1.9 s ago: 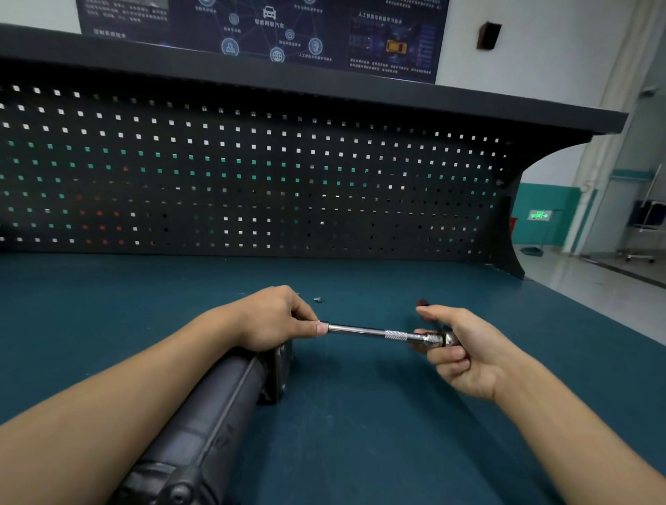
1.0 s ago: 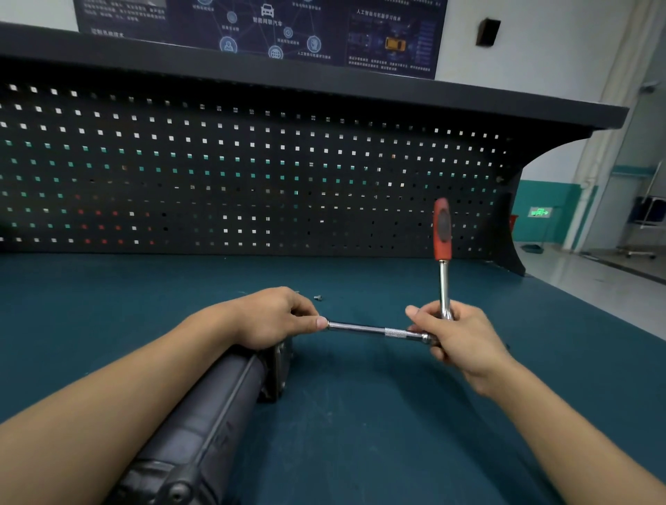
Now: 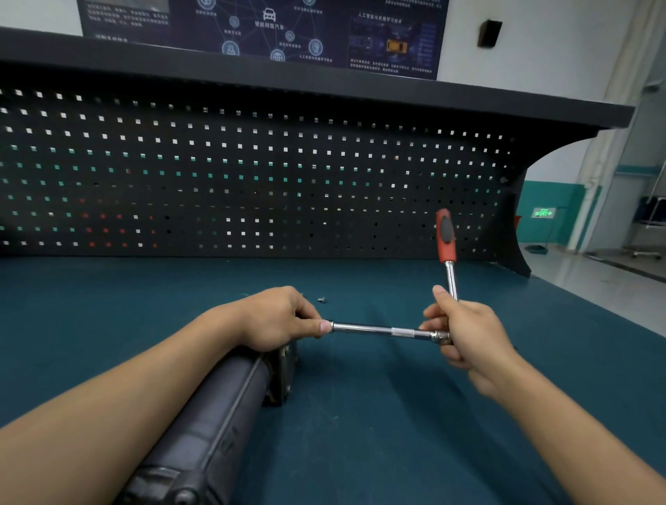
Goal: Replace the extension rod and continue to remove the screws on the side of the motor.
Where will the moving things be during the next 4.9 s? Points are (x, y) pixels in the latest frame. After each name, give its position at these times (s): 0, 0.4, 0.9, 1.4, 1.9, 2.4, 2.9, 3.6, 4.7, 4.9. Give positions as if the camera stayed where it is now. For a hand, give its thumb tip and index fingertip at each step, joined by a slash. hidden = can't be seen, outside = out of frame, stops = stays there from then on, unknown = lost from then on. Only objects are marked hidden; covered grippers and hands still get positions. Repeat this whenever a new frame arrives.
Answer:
right hand: (434, 286)/(426, 316) (426, 307)/(423, 327) (420, 316)/(428, 330) (414, 310)/(427, 331) (427, 296)/(427, 334) (425, 292)/(424, 316) (427, 307)/(425, 325) (414, 309)/(421, 327) (415, 314)/(424, 327) (414, 317)/(423, 331)

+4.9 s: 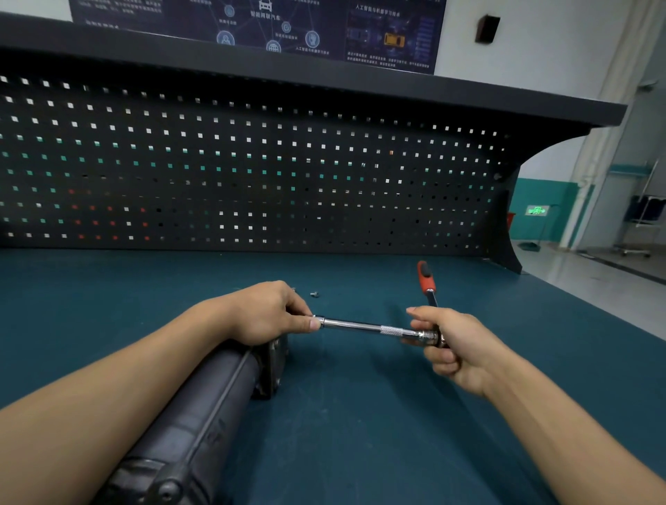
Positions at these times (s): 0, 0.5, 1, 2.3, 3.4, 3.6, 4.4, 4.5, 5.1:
red-handled ratchet wrench with extension rod: (425, 336) (425, 330) (423, 332) (426, 336) (407, 336) (387, 336) (393, 315) (395, 315) (387, 325)
left hand: (324, 322)/(314, 332) (325, 320)/(313, 331) (323, 321)/(310, 333) (322, 323)/(321, 326) (310, 328)/(306, 329) (296, 326)/(290, 330) (305, 317)/(302, 331) (304, 319)/(301, 332) (305, 314)/(302, 339)
right hand: (405, 311)/(413, 325) (414, 301)/(425, 311) (414, 302)/(418, 316) (405, 292)/(408, 318) (387, 319)/(395, 310) (367, 317)/(374, 314) (391, 271)/(375, 295) (388, 275)/(378, 297) (370, 296)/(378, 304)

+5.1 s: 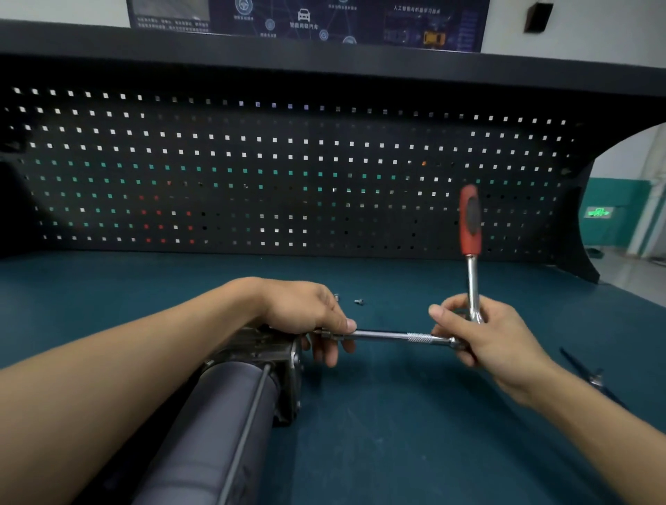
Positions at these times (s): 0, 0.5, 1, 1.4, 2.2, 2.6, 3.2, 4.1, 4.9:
right hand: (431, 307)/(439, 316) (456, 280)/(445, 312) (454, 298)/(439, 326) (450, 307)/(438, 331) (438, 295)/(447, 323) (441, 284)/(447, 323) (446, 290)/(441, 323) (430, 293)/(440, 308) (435, 285)/(442, 322)

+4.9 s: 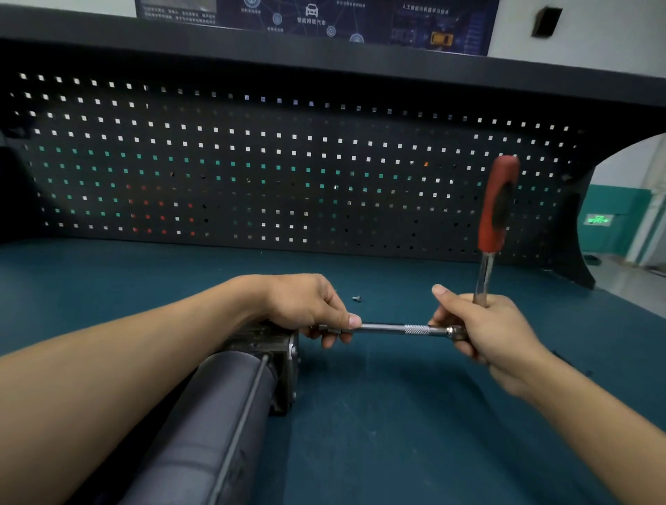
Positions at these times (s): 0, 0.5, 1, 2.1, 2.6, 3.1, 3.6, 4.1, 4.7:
left hand: (362, 324)/(345, 343) (363, 325)/(344, 344) (362, 325)/(344, 343) (356, 312)/(349, 340) (360, 320)/(350, 336) (359, 327)/(347, 336) (359, 330)/(346, 339) (359, 323)/(351, 341) (358, 332)/(351, 342)
right hand: (432, 284)/(438, 320) (433, 303)/(434, 319) (438, 317)/(438, 325) (432, 301)/(440, 301) (448, 281)/(433, 305) (439, 312)/(434, 335) (434, 299)/(440, 316) (427, 300)/(430, 326) (424, 300)/(429, 324)

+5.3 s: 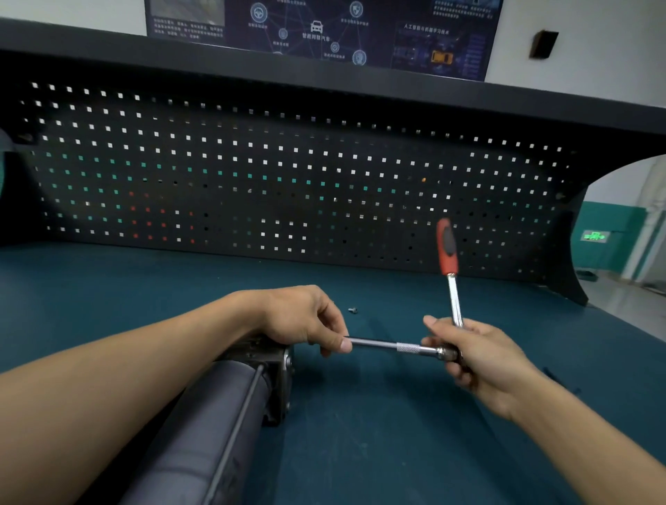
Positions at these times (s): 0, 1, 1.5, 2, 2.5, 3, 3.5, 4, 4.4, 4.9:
left hand: (351, 347)/(343, 351) (353, 335)/(344, 353) (354, 336)/(346, 353) (350, 339)/(346, 350) (354, 336)/(343, 355) (354, 339)/(343, 356) (351, 318)/(343, 346) (301, 322)/(302, 342) (304, 332)/(304, 346) (302, 332)/(304, 344)
right hand: (419, 320)/(429, 331) (428, 296)/(428, 336) (442, 295)/(430, 330) (417, 319)/(435, 331) (413, 330)/(427, 345) (420, 319)/(427, 337) (421, 324)/(427, 339) (422, 325)/(430, 335) (423, 322)/(435, 333) (426, 319)/(435, 331)

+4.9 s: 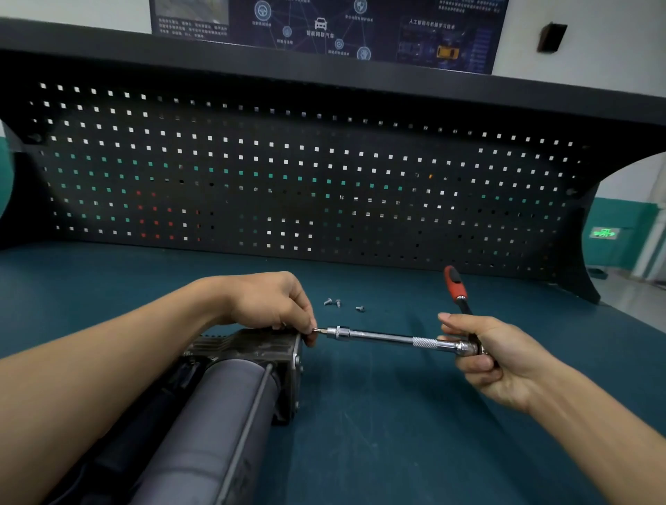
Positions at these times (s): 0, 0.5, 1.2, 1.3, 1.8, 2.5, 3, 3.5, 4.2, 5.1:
red-handled ratchet wrench with extension rod: (460, 347) (458, 347) (449, 350) (451, 344) (451, 343) (454, 343) (450, 351) (443, 339) (451, 352) (446, 343)
left hand: (310, 330)/(312, 343) (319, 310)/(325, 339) (348, 309)/(330, 339) (350, 313)/(326, 349) (365, 327)/(351, 355) (364, 339)/(347, 352) (365, 325)/(352, 353) (357, 315)/(350, 351) (361, 333)/(353, 348) (358, 330)/(351, 348)
right hand: (435, 318)/(446, 329) (433, 318)/(440, 329) (424, 322)/(430, 335) (427, 315)/(431, 327) (434, 319)/(440, 320) (438, 294)/(434, 327) (427, 311)/(439, 327) (424, 327)/(428, 340) (431, 316)/(437, 339) (427, 318)/(439, 345)

